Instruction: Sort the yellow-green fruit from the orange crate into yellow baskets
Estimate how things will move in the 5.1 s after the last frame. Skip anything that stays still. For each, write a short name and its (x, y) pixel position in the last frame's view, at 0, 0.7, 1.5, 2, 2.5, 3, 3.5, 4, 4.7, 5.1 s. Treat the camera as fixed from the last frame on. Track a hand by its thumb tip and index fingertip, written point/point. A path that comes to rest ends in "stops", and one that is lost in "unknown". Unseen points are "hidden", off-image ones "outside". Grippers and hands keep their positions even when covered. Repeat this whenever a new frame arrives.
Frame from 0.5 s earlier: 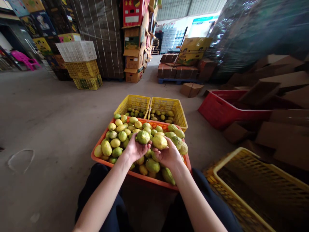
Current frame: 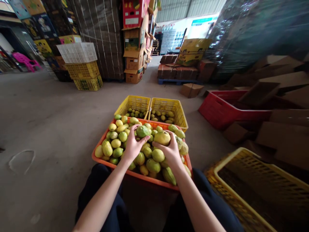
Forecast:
green fruit: (143, 131) (146, 134) (141, 133) (140, 138) stops
yellow fruit: (161, 140) (163, 138) (162, 139) (160, 143) (160, 145) (161, 145) (161, 146) (161, 147) (159, 143) (160, 141)
left hand: (150, 135)/(140, 127) (152, 138)/(146, 127) (136, 125)/(143, 127) (137, 129)/(144, 131) (133, 130)/(140, 131) (136, 132)/(140, 131) (135, 128)/(139, 130) (135, 128)/(139, 131) (134, 129)/(139, 130) (135, 132)/(142, 131)

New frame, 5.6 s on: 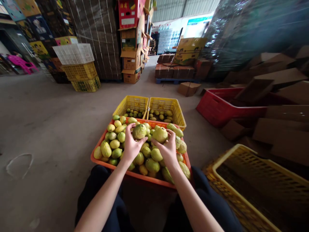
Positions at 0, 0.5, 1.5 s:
green fruit: (140, 131) (142, 134) (135, 137)
left hand: (147, 136)/(134, 126) (150, 140)/(139, 128) (130, 127)/(138, 129)
right hand: (151, 139)/(164, 131) (151, 139)/(165, 130) (159, 130)/(157, 132)

